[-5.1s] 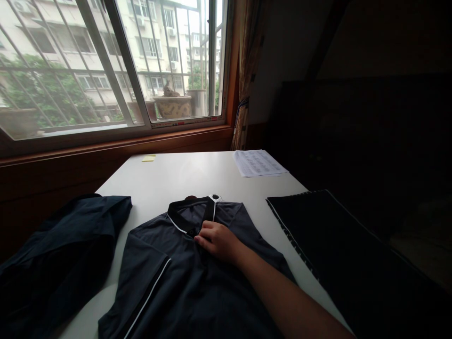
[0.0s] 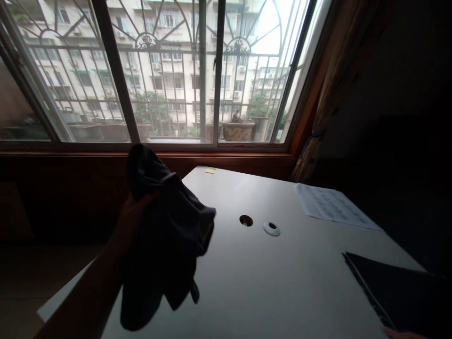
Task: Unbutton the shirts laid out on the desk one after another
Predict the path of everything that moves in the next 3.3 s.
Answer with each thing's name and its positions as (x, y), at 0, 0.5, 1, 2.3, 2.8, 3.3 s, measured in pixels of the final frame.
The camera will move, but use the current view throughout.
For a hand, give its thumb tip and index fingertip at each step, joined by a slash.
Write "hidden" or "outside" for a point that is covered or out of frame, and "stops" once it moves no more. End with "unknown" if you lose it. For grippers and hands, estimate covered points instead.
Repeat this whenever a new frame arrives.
black polo shirt: (406, 297) outside outside hidden (373, 315) (275, 294)
left hand: (161, 192)/(156, 187) (175, 209)/(168, 196) (194, 240)/(202, 231) unknown

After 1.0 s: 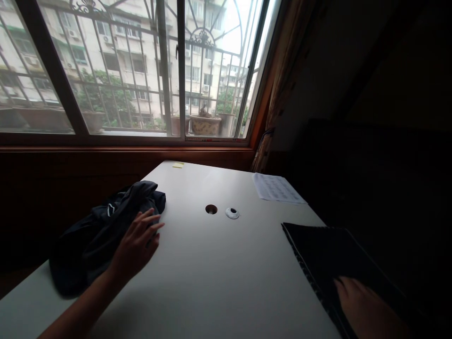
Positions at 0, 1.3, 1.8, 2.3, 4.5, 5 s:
black polo shirt: (339, 273) hidden (288, 261) (229, 266) (224, 291) (224, 291)

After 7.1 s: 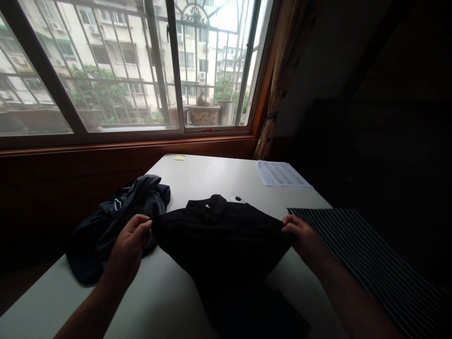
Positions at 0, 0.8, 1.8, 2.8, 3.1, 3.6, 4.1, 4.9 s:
black polo shirt: (225, 259) (224, 268) (224, 274) stops
left hand: (155, 222)/(153, 227) (197, 279)/(205, 280) (218, 232)/(223, 228) (222, 235)/(226, 232) (221, 232)/(221, 226) (222, 230)/(222, 229) (222, 232)/(225, 229) (222, 233)/(228, 229)
right hand: (281, 228)/(283, 224) (243, 263)/(241, 259) (234, 233)/(233, 232) (236, 228)/(234, 229) (237, 227)/(236, 227) (237, 228)/(236, 228) (236, 230)/(230, 225) (236, 231)/(230, 230)

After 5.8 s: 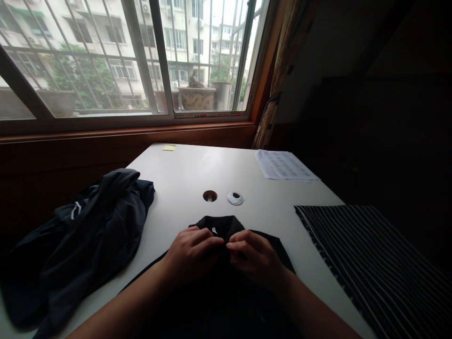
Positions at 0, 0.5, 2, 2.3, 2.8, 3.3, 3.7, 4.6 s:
left hand: (218, 252)/(224, 243) (217, 255)/(223, 248) (221, 257)/(222, 253) (221, 257)/(227, 250) (221, 260)/(224, 257) (217, 255)/(216, 255) (216, 254)/(213, 259) (216, 256)/(212, 261)
right hand: (233, 251)/(228, 252) (233, 258)/(226, 257) (232, 249)/(228, 251) (232, 245)/(230, 250) (233, 248)/(231, 249) (232, 254)/(228, 250) (231, 258)/(224, 257) (222, 264)/(225, 252)

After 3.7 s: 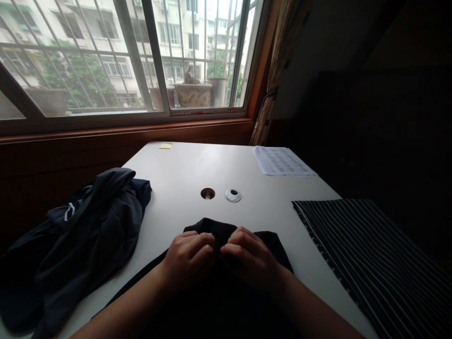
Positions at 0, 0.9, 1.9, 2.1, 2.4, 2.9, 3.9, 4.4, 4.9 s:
left hand: (214, 252)/(211, 257) (213, 253)/(209, 259) (214, 255)/(213, 253) (214, 255)/(216, 250) (214, 256)/(215, 251) (214, 254)/(215, 250) (211, 245)/(213, 243) (203, 232)/(201, 228) (204, 231)/(208, 226)
right hand: (228, 255)/(222, 255) (219, 261)/(222, 249) (224, 260)/(222, 258) (225, 261)/(223, 260) (226, 262)/(224, 263) (227, 260)/(224, 259) (230, 250)/(227, 248) (236, 238)/(238, 235) (238, 236)/(239, 233)

